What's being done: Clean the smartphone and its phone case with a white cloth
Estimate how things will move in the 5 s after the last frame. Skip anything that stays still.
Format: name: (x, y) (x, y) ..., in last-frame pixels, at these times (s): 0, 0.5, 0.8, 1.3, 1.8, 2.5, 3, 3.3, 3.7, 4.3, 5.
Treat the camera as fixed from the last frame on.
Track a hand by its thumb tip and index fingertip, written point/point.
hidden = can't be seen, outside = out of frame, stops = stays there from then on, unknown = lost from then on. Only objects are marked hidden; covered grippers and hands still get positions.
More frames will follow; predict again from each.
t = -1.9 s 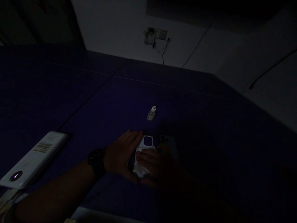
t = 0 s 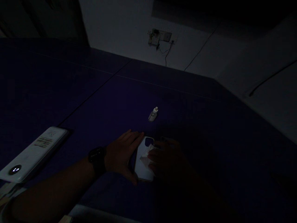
white cloth: (147, 157) (147, 157) (149, 163) (149, 158) (149, 158) (145, 164) (148, 158) (149, 159) (148, 163) (143, 164) (142, 168)
right hand: (150, 166)/(148, 163) (152, 165)/(147, 161) (151, 169)/(149, 166) (152, 165)/(150, 162) (151, 163)/(150, 162) (144, 173)/(140, 164) (147, 165)/(146, 160) (148, 164)/(149, 161) (148, 170)/(146, 166) (145, 185)/(140, 169) (143, 182)/(138, 171)

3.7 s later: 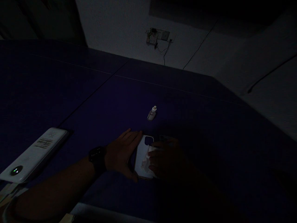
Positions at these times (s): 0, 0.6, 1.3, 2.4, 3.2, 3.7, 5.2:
white cloth: (148, 161) (143, 163) (142, 167) (146, 170) (143, 172) (145, 169) (141, 171)
right hand: (148, 168)/(146, 164) (145, 183)/(140, 167) (143, 180)/(138, 170) (147, 171)/(149, 173) (143, 192)/(141, 178) (144, 187)/(145, 176) (144, 190)/(139, 174)

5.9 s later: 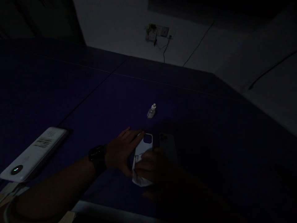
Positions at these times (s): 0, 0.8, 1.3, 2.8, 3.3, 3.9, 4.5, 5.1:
white cloth: (140, 171) (149, 163) (145, 160) (142, 154) (150, 146) (149, 144) (148, 141) (144, 145)
right hand: (141, 199)/(135, 178) (148, 176)/(147, 167) (145, 176)/(141, 163) (141, 173)/(138, 155) (144, 158)/(145, 150) (144, 159)/(144, 148) (142, 155)/(139, 140) (139, 161)/(136, 148)

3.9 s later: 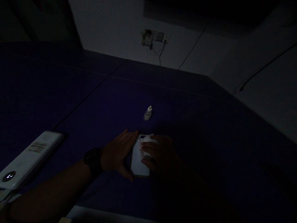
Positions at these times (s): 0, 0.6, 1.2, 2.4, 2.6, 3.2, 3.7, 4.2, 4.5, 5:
light-colored phone case: (141, 155) (141, 156) (141, 157) (139, 157) (138, 158) stops
white cloth: (146, 146) (144, 143) (141, 147) (139, 152) (140, 151) (146, 143) (142, 158) (143, 147) (141, 170) (145, 139)
left hand: (133, 184)/(140, 133) (132, 185)/(139, 132) (132, 184)/(139, 133) (131, 191)/(136, 130) (137, 189)/(139, 130) (135, 199)/(145, 132) (134, 199)/(147, 135) (133, 199)/(142, 133) stops
right hand: (141, 161)/(140, 150) (139, 157)/(136, 142) (136, 163)/(132, 150) (141, 164)/(133, 154) (142, 163)/(133, 149) (150, 150)/(141, 146) (143, 167)/(143, 167) (143, 155)/(143, 155) (142, 179)/(144, 178) (143, 147)/(143, 148)

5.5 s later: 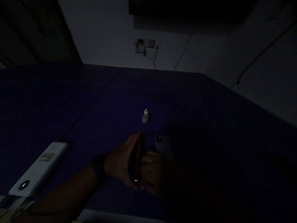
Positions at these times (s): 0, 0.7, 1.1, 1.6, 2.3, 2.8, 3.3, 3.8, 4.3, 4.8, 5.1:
light-colored phone case: (137, 160) (137, 159) (135, 147) (138, 148) (138, 150) (137, 150) (138, 151) (137, 145) (139, 148) stops
white cloth: (142, 182) (148, 175) (153, 153) (145, 149) (144, 151) (144, 164) (142, 164) (150, 148) (144, 152) stops
left hand: (134, 199)/(139, 134) (140, 181)/(140, 135) (141, 169)/(142, 140) (141, 172)/(143, 143) (140, 173)/(143, 145) (139, 172)/(143, 145) (139, 172)/(143, 145) (139, 165)/(142, 145) (142, 151)/(146, 147) (141, 149)/(141, 155) (140, 148)/(141, 132)
right hand: (143, 182)/(143, 183) (139, 179)/(141, 177) (153, 152)/(151, 153) (143, 153)/(143, 153) (145, 155)/(143, 157) (146, 168)/(140, 169) (142, 162)/(140, 165) (148, 150)/(145, 146) (140, 154)/(141, 152) stops

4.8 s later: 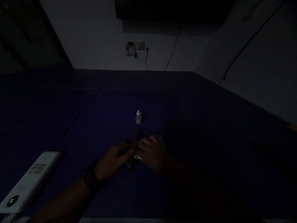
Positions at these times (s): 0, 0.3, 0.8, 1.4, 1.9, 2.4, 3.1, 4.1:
light-colored phone case: (133, 149) (133, 149) (134, 150) (133, 151) (134, 151) (134, 150) (134, 149) (125, 151)
white cloth: (138, 154) (138, 153) (138, 155) (137, 157) (137, 157) (141, 136) (143, 133) (140, 157)
left hand: (135, 150)/(136, 156) (134, 149)/(135, 134) (134, 179)/(139, 141) (134, 180)/(139, 141) (134, 179)/(138, 141) (134, 181)/(139, 141) (136, 181)/(139, 142) (133, 166)/(132, 142)
right hand: (136, 155)/(136, 154) (136, 156)/(136, 155) (134, 164)/(134, 163) (134, 170)/(133, 170) (134, 170)/(133, 170) (139, 146)/(137, 147) (139, 145)/(136, 145) (134, 160)/(132, 161)

